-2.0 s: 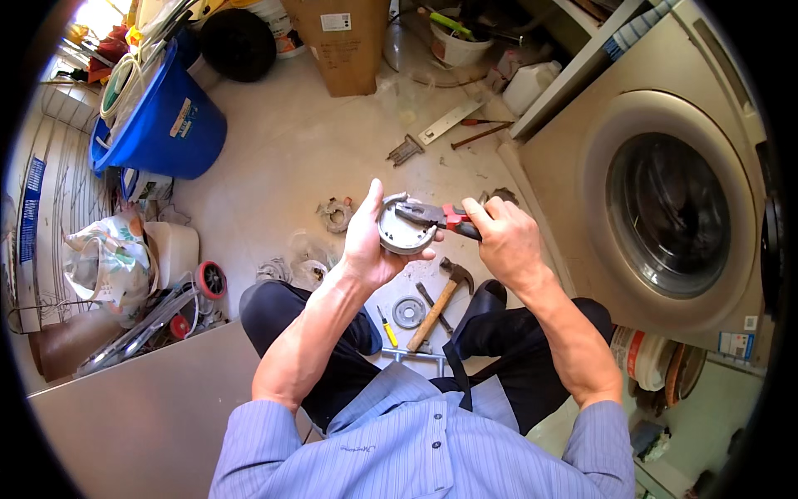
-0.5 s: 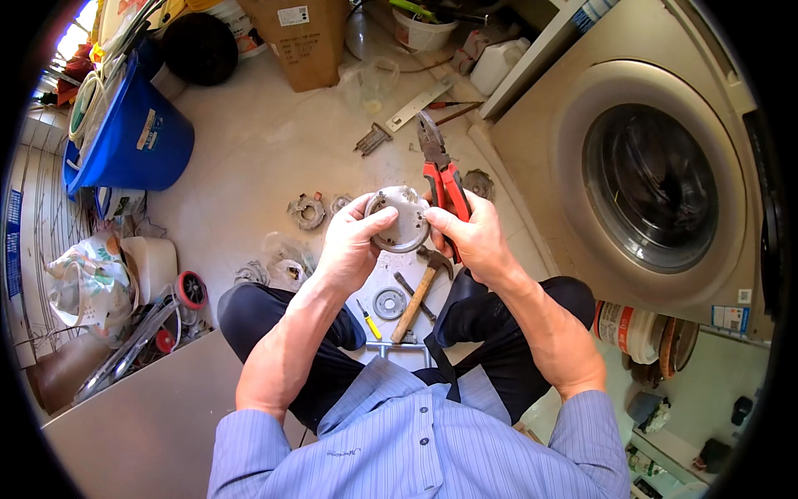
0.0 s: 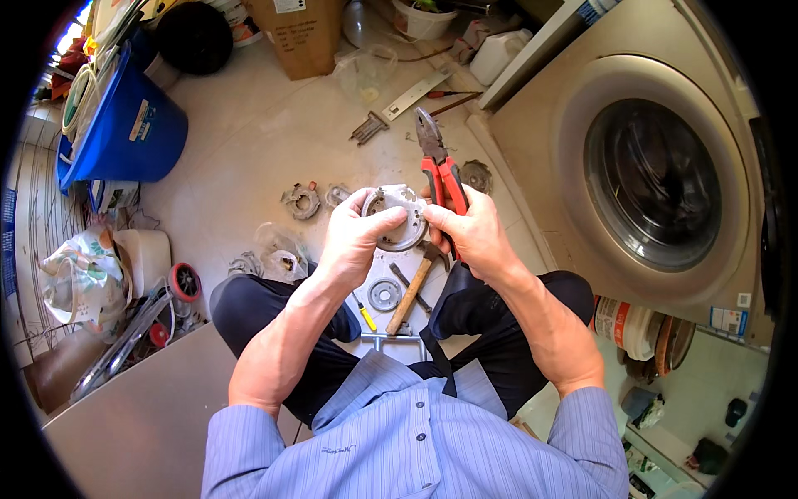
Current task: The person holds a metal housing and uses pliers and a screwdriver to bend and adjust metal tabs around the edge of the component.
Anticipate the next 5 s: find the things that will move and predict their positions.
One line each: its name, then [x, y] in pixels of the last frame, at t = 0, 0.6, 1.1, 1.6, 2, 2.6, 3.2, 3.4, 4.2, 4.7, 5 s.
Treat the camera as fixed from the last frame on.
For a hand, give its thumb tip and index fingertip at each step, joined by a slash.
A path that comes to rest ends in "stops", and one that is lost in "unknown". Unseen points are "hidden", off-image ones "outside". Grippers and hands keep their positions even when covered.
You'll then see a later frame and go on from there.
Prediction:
round metal housing: [395, 218] [398, 216] [386, 195] [368, 163] [347, 150] [330, 163] [330, 170] [323, 163] [333, 165] [321, 162] [318, 159]
red-handled pliers: [439, 172] [442, 168] [446, 178] [424, 178] [414, 161] [398, 193] [390, 203] [401, 183] [443, 234] [416, 199] [418, 200]
left hand: [402, 210]/[397, 193] [400, 210]/[404, 193] [377, 183]/[381, 164] [379, 177]/[351, 128] [318, 135]/[344, 102] [270, 140]/[319, 123] [267, 150]/[320, 126] [256, 143]/[312, 120] [254, 143]/[332, 117] [241, 143]/[318, 116] [238, 140]/[315, 113]
right hand: [426, 209]/[425, 199] [426, 207]/[428, 201] [421, 197]/[422, 191] [402, 187]/[397, 187] [396, 201]/[403, 196] [429, 210]/[424, 196] [423, 210]/[421, 206] [409, 220]/[414, 199] [394, 260]/[397, 235] [399, 236]/[398, 226] [394, 242]/[396, 229]

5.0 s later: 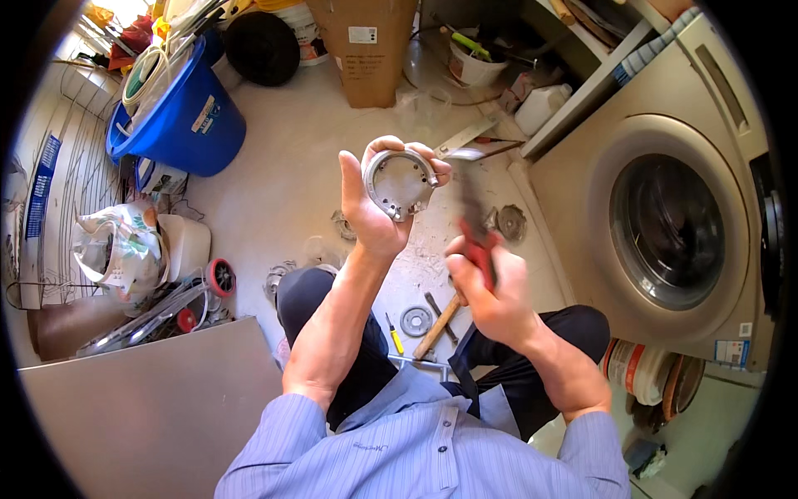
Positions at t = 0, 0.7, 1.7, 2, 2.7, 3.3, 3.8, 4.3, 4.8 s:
round metal housing: [400, 185] [402, 191] [383, 187] [377, 182] [387, 179] [415, 201] [415, 203] [433, 215] [440, 225]
red-handled pliers: [474, 231] [457, 240] [423, 248] [419, 250] [455, 228] [461, 214] [440, 238] [505, 196] [499, 190]
left hand: [334, 155]/[402, 147] [338, 161]/[402, 154] [330, 158]/[395, 154] [320, 159]/[384, 152] [323, 151]/[385, 141] [368, 165]/[422, 164] [365, 168]/[425, 169] [386, 175]/[446, 182] [404, 180]/[453, 189]
right hand: [451, 262]/[452, 253] [441, 265]/[442, 261] [435, 279]/[436, 281] [431, 280]/[435, 276] [443, 259]/[449, 254] [457, 251]/[461, 256] [444, 273]/[450, 279] [471, 220]/[471, 229] [465, 223]/[468, 224]

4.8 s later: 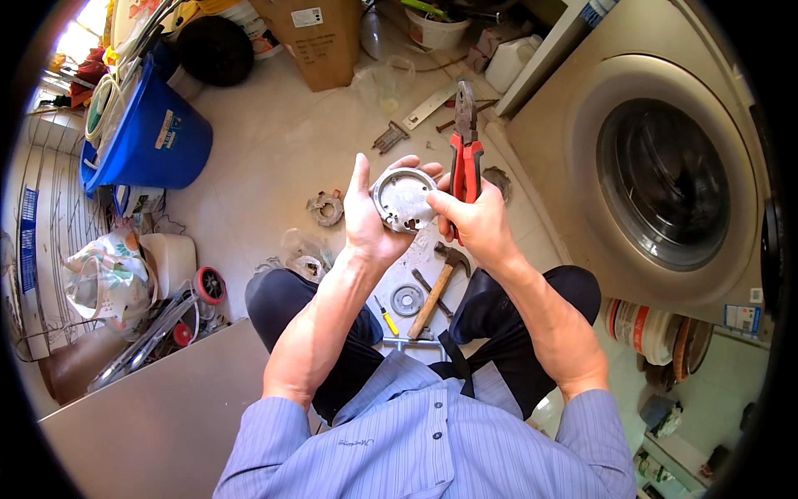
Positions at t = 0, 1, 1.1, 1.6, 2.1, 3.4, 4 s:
round metal housing: [405, 200] [390, 196] [389, 195] [373, 189] [376, 193] [384, 226] [377, 210]
red-handled pliers: [465, 152] [499, 159] [506, 171] [465, 190] [443, 214] [428, 239] [421, 232]
left hand: [360, 157]/[415, 158] [347, 155]/[394, 156] [346, 154]/[393, 155] [329, 143]/[382, 143] [331, 145]/[389, 148] [373, 185]/[398, 197] [350, 172]/[389, 176]
right hand: [430, 194]/[436, 194] [460, 181]/[463, 171] [461, 183]/[462, 175] [459, 214]/[450, 218] [486, 202]/[471, 175] [470, 225]/[470, 223] [463, 226]/[462, 219]

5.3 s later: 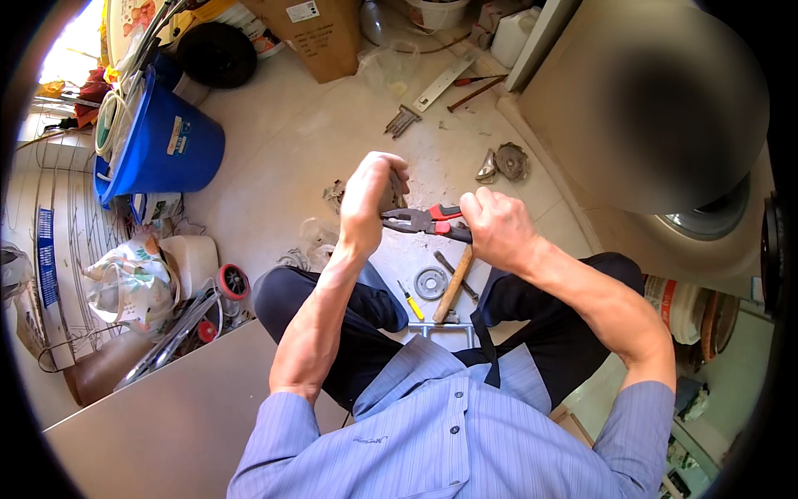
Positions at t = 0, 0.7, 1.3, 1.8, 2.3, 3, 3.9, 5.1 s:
round metal housing: [391, 193] [405, 203] [406, 180] [432, 180] [421, 188] [417, 181] [392, 181] [386, 168]
red-handled pliers: [440, 221] [449, 215] [462, 174] [465, 137] [455, 145] [467, 139] [460, 160] [504, 152]
left hand: [386, 166]/[404, 172] [408, 164]/[416, 189] [365, 144]/[399, 155] [424, 173]/[429, 168] [420, 179]/[429, 169] [411, 169]/[421, 158] [356, 152]/[388, 164] [341, 135]/[384, 116]
right hand: [479, 218]/[476, 214] [483, 211]/[482, 206] [456, 208]/[465, 189] [458, 169]/[466, 177] [446, 177]/[454, 189] [456, 160]/[454, 174] [447, 176]/[435, 188] [482, 166]/[466, 175]

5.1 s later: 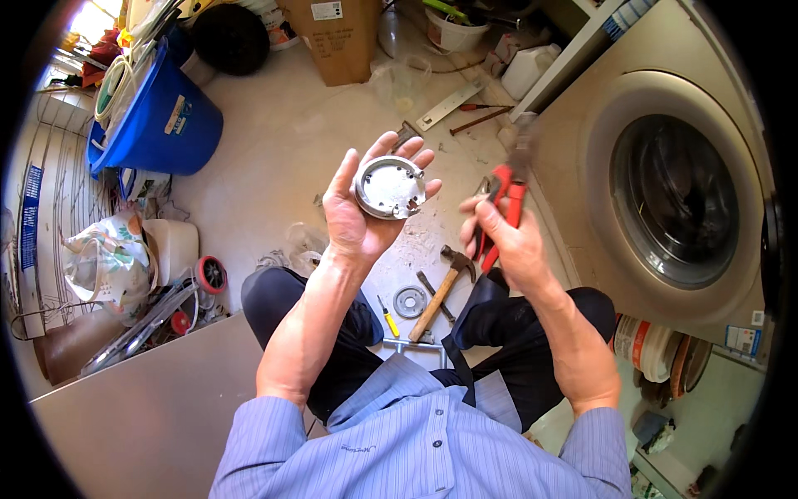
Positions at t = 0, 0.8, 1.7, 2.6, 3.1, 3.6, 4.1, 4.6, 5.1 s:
round metal housing: [390, 188] [380, 187] [394, 192] [395, 197] [409, 233] [479, 315] [508, 368] [511, 386] [546, 266]
red-handled pliers: [509, 190] [454, 212] [445, 182] [442, 189] [450, 205] [525, 291] [536, 361] [538, 373] [534, 318]
left hand: [351, 149]/[396, 135] [350, 150]/[384, 145] [393, 195]/[393, 142] [403, 201]/[403, 156] [428, 222]/[426, 188] [501, 307]/[505, 275] [513, 341]/[521, 316] [527, 372]/[518, 322] [490, 325]/[509, 305]
right hand: [486, 200]/[467, 206] [452, 235]/[420, 232] [472, 205]/[475, 160] [465, 207]/[459, 180] [478, 211]/[467, 185] [546, 300]/[548, 273] [538, 374]/[542, 356] [545, 372]/[544, 359] [510, 340]/[514, 350]

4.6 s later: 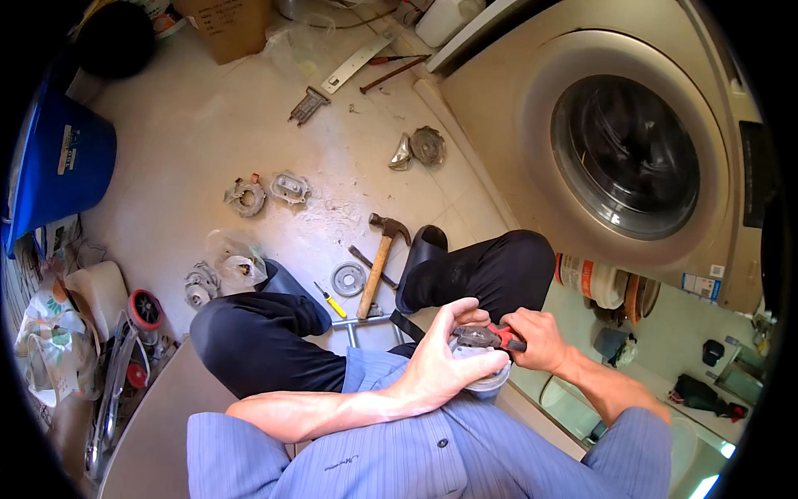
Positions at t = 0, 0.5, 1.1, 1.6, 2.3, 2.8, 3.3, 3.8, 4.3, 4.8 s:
round metal housing: [480, 359] [496, 237] [398, 281] [390, 300] [331, 286] [347, 276] [324, 261] [331, 267] [330, 257] [326, 254]
red-handled pliers: [501, 337] [490, 289] [405, 324] [390, 333] [378, 262] [392, 251] [371, 244] [378, 248] [378, 238] [376, 237]
left hand: [498, 352]/[475, 298] [450, 314]/[461, 281] [394, 304]/[438, 319] [375, 320]/[393, 322] [322, 273]/[323, 240] [363, 279]/[359, 257] [327, 246]/[324, 236] [343, 266]/[340, 253] [339, 255]/[342, 243] [335, 248]/[334, 240]
right hand: [508, 334]/[505, 322] [469, 315]/[475, 323] [389, 348]/[401, 357] [372, 351]/[378, 353] [395, 278]/[400, 263] [413, 265]/[415, 254] [395, 259]/[395, 250] [399, 266]/[400, 254] [400, 259]/[400, 232] [401, 255]/[401, 223]

